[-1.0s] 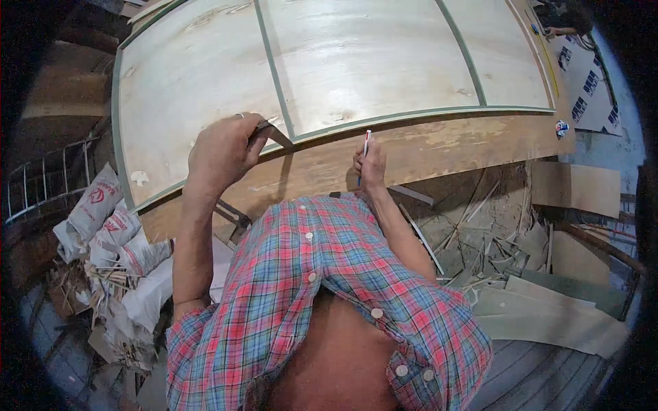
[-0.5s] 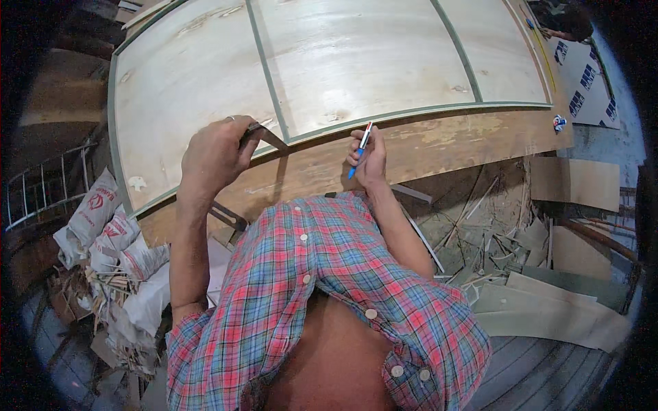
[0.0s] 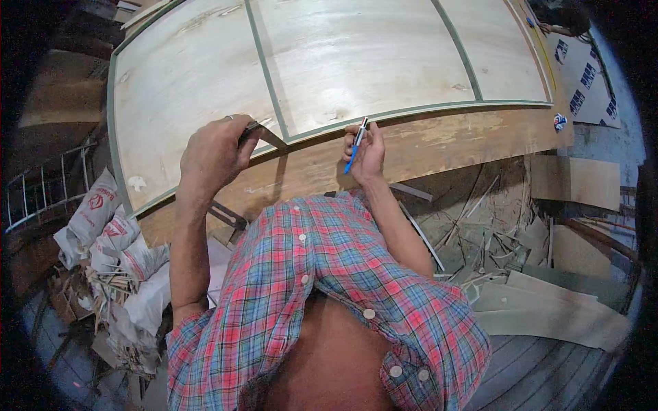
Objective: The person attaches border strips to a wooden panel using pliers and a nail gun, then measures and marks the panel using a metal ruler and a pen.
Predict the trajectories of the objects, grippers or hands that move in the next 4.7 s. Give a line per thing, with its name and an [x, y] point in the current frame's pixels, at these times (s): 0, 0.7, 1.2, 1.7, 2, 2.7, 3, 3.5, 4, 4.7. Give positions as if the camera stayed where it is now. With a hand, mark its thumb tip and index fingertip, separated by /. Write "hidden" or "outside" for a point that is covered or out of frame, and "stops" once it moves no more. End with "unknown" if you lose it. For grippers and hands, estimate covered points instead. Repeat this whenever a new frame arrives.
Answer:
long metal ruler: [267, 135] [267, 134] [267, 135] [264, 135] [267, 132] [267, 132] [267, 132] [267, 131] [267, 132] [162, 169]
white pen with blue cap: [356, 145] [358, 151] [358, 146] [349, 144] [318, 156] [310, 162] [311, 162] [318, 162] [309, 162] [369, 158]
left hand: [257, 133]/[247, 132] [257, 132]/[248, 130] [253, 134]/[249, 129] [248, 134]/[244, 131] [252, 131]/[249, 125] [252, 131]/[247, 126] [253, 131]/[249, 125] [253, 130]/[249, 124] [251, 129]/[248, 124] [123, 194]/[124, 194]
right hand: [376, 123]/[348, 130] [372, 127]/[360, 134] [375, 123]/[355, 122] [359, 130]/[343, 129] [314, 158]/[311, 150] [305, 167]/[301, 155] [309, 167]/[304, 155] [315, 167]/[312, 157] [304, 167]/[300, 156] [358, 166]/[360, 149]

